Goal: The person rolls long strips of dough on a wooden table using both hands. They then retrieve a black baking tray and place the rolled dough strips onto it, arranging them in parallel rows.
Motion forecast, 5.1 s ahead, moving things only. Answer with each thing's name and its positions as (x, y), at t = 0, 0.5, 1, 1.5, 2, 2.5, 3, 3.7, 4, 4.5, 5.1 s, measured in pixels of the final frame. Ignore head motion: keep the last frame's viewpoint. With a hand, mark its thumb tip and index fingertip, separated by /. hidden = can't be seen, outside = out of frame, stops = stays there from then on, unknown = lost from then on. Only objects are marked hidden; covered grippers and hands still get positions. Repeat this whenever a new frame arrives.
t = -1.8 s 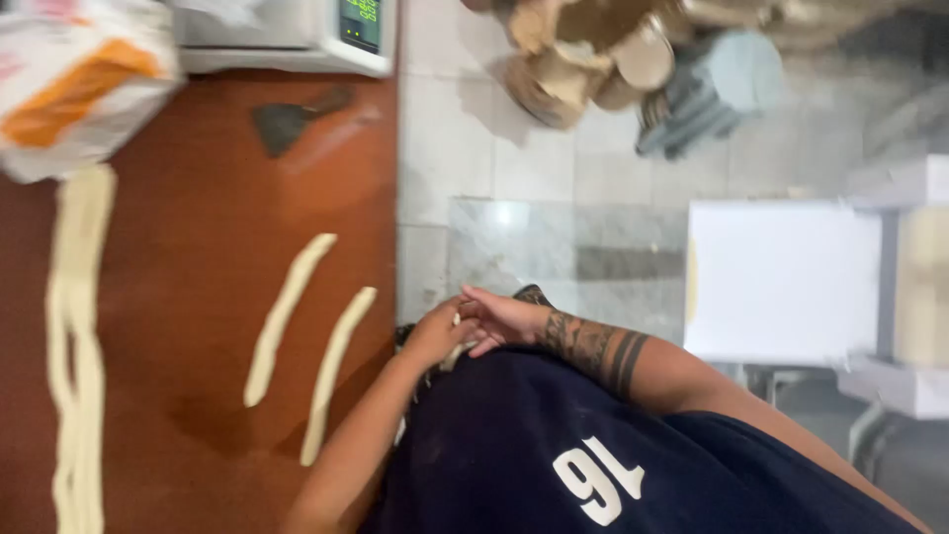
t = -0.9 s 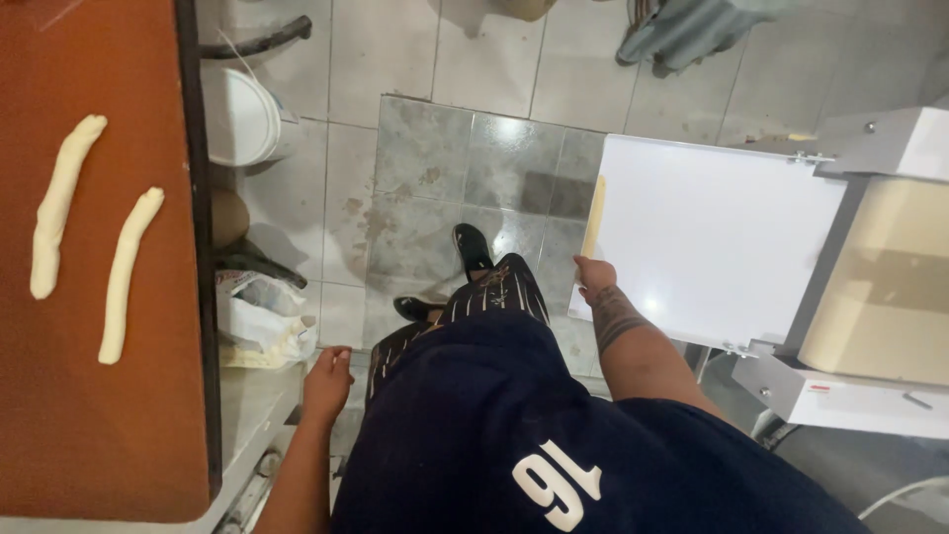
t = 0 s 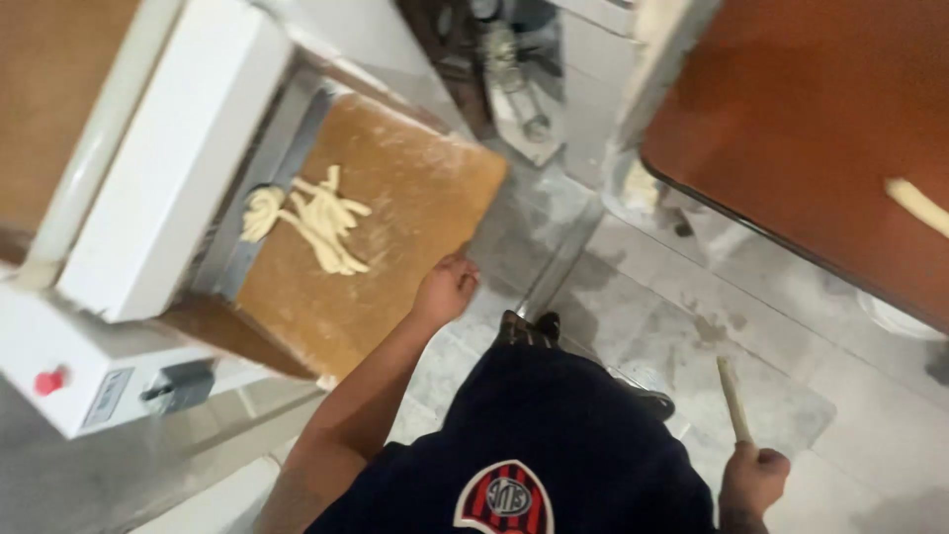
long dough strip: (922, 208) (922, 208) (922, 208) (922, 208) (922, 208) (935, 250) outside outside outside outside (928, 247)
shorter dough strip: (735, 408) (673, 336) (875, 369) outside outside stops
left hand: (469, 277)/(478, 276) (304, 210)/(295, 195) (559, 264)/(564, 230) (819, 216)/(826, 197) outside (902, 228)/(921, 200) (917, 256)/(936, 242) (935, 233)/(939, 177) (902, 231)/(899, 188) (867, 210)/(844, 169) (888, 200)/(875, 158)
right hand: (750, 444)/(755, 455) (673, 336)/(681, 341) (914, 378)/(932, 379) outside outside outside outside outside outside outside outside

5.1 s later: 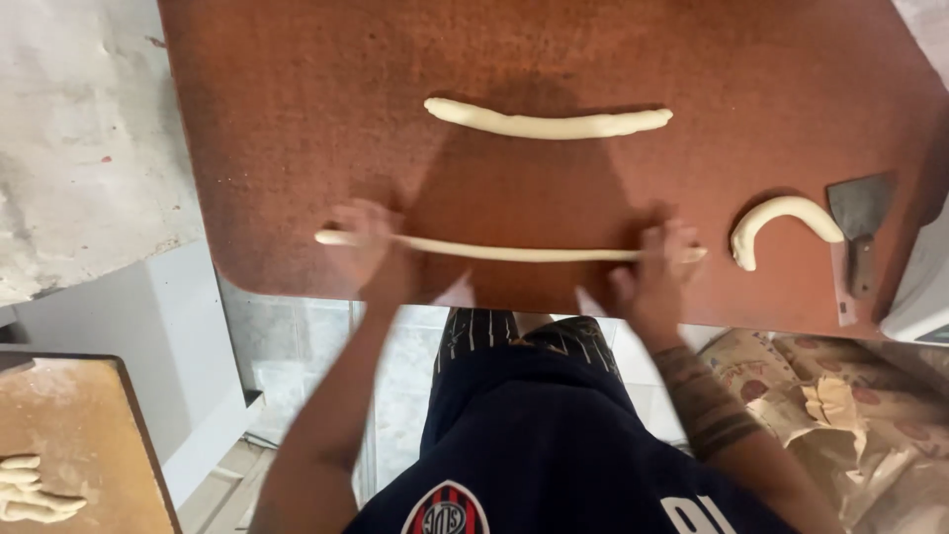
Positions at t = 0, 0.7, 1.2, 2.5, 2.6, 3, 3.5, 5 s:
long dough strip: (512, 254) (516, 241) (515, 245) (478, 210) (484, 244) (490, 235) (491, 230) (556, 75)
left hand: (442, 247)/(415, 204) (482, 260)/(471, 204) (410, 245)/(394, 189) (296, 176)/(252, 152) (389, 236)/(390, 205) (501, 259)/(482, 195) (359, 255)/(332, 202) (304, 96)/(274, 42)
right hand: (616, 270)/(650, 227) (586, 242)/(590, 200) (616, 266)/(638, 197) (640, 220)/(681, 177) (578, 246)/(611, 209) (506, 240)/(525, 176) (610, 243)/(650, 188) (802, 120)/(839, 81)

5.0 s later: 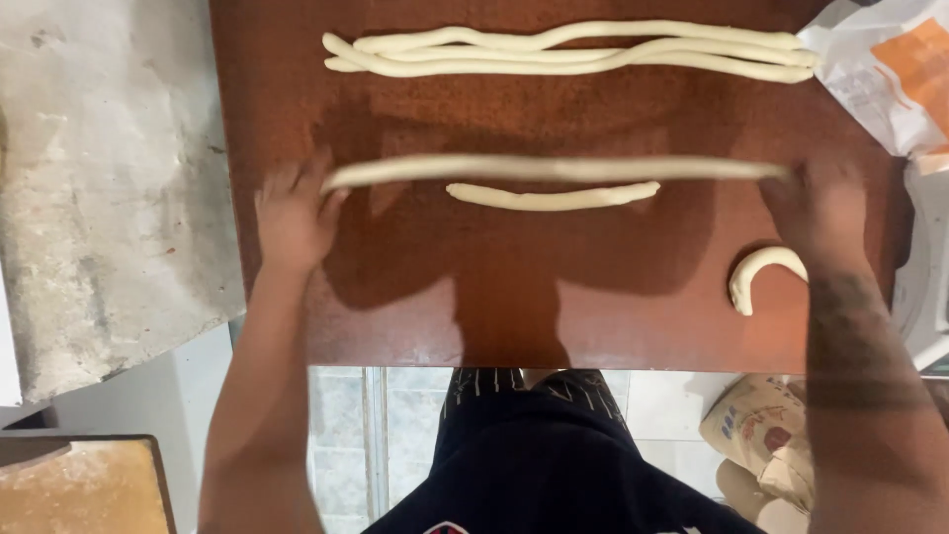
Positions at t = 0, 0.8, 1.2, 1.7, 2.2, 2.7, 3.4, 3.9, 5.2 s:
long dough strip: (556, 168) (562, 93) stops
long dough strip: (553, 200) (537, 290) (546, 297) (534, 283) (527, 291) (509, 283) (489, 248) (498, 296) (494, 283)
left hand: (350, 197)/(329, 158) (410, 303)/(393, 289) (389, 300)/(380, 305) (532, 314)/(523, 263) (469, 311)/(447, 259) (385, 285)/(357, 244) (310, 230)/(271, 202) (510, 322)/(505, 274) (374, 292)/(354, 240)
right hand: (768, 194)/(793, 163) (669, 311)/(677, 302) (732, 285)/(726, 270) (520, 312)/(534, 255) (578, 288)/(593, 237) (590, 275)/(621, 214) (610, 236)/(642, 193) (491, 312)/(511, 265) (598, 293)/(626, 249)

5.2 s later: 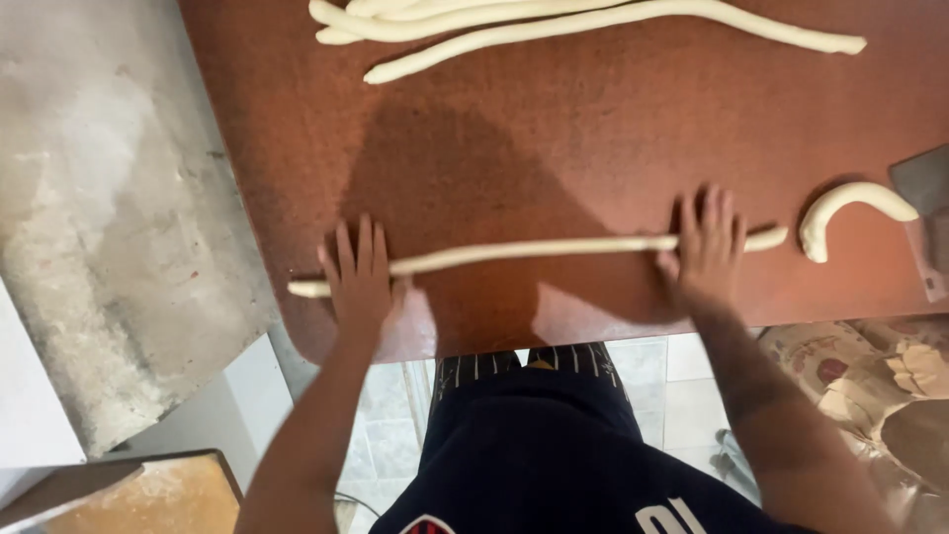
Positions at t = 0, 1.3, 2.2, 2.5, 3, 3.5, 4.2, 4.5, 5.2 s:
long dough strip: (537, 248) (527, 273) (529, 292) (528, 216) (533, 208) (530, 190) (566, 170) (608, 37) (608, 37)
shorter dough strip: (848, 193) (848, 193) (848, 193) (848, 193) (848, 193) (848, 193) (848, 193) (850, 197) (710, 286)
left hand: (409, 272)/(380, 220) (516, 289)/(515, 251) (416, 330)/(404, 282) (365, 253)/(333, 203) (339, 244)/(307, 202) (322, 248)/(272, 199) (319, 219)/(296, 208) (389, 216)/(354, 198) (651, 300)/(644, 272)
right hand: (658, 247)/(688, 193) (536, 309)/(546, 246) (623, 291)/(647, 233) (683, 187)/(735, 131) (716, 186)/(770, 139) (744, 169)/(802, 124) (829, 158)/(851, 131) (866, 205)/(872, 166) (726, 304)/(721, 303)

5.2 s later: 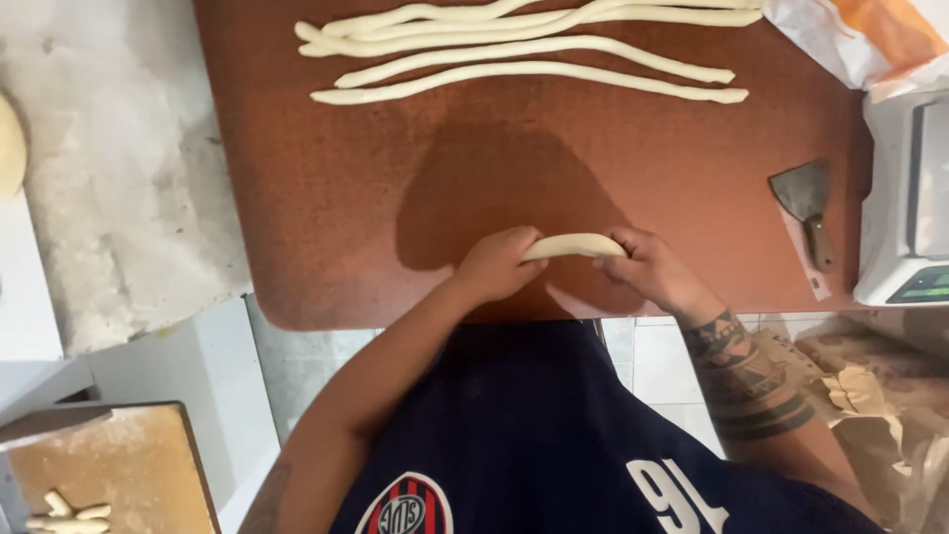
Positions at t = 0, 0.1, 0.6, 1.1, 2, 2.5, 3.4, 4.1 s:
shorter dough strip: (572, 243) (549, 265) (484, 286) (473, 277) (452, 242) (446, 243) (455, 260) (462, 262)
left hand: (546, 266)/(543, 245) (518, 283)/(515, 264) (426, 295)/(423, 280) (424, 295)/(413, 263) (444, 252)/(415, 201) (393, 234)/(364, 196) (462, 293)/(444, 247) (391, 284)/(380, 245)
right hand: (597, 267)/(595, 266) (587, 278)/(585, 270) (549, 290)/(573, 278) (543, 282)/(559, 254) (473, 229)/(497, 182) (502, 219)/(520, 177) (471, 280)/(478, 236) (532, 259)/(543, 214)

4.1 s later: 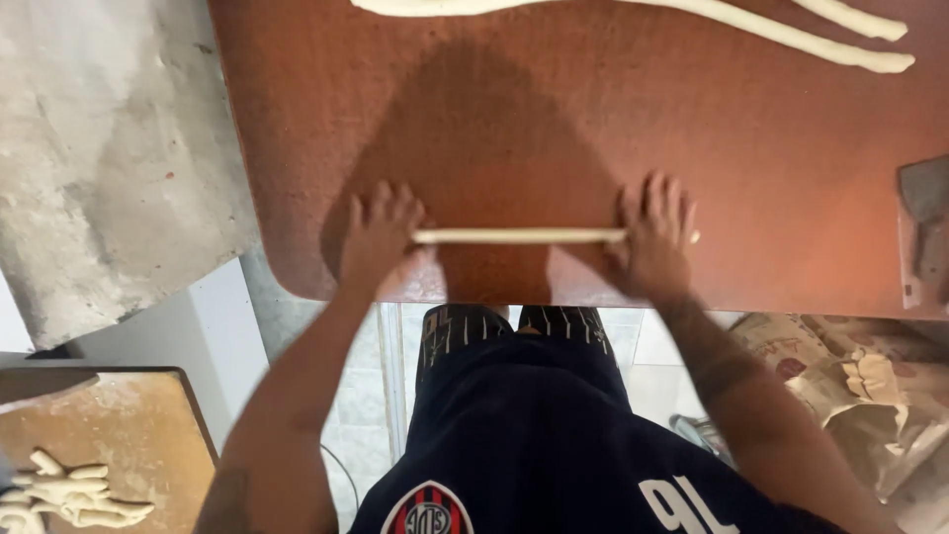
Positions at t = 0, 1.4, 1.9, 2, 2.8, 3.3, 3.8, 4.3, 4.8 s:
shorter dough strip: (526, 236) (522, 240) (526, 231) (519, 261) (515, 237) (516, 204) (515, 202) (502, 201) (525, 235)
left hand: (430, 251)/(418, 202) (472, 266)/(447, 204) (425, 240)/(396, 184) (423, 273)/(395, 224) (526, 258)/(522, 208) (465, 208)/(440, 150) (388, 206)/(353, 153) (351, 200)/(311, 160) (421, 249)/(408, 234)
right hand: (602, 236)/(626, 184) (530, 257)/(537, 200) (577, 221)/(608, 168) (578, 275)/(602, 220) (496, 259)/(514, 197) (556, 193)/(589, 135) (621, 177)/(660, 126) (644, 191)/(685, 143) (662, 231)/(671, 225)

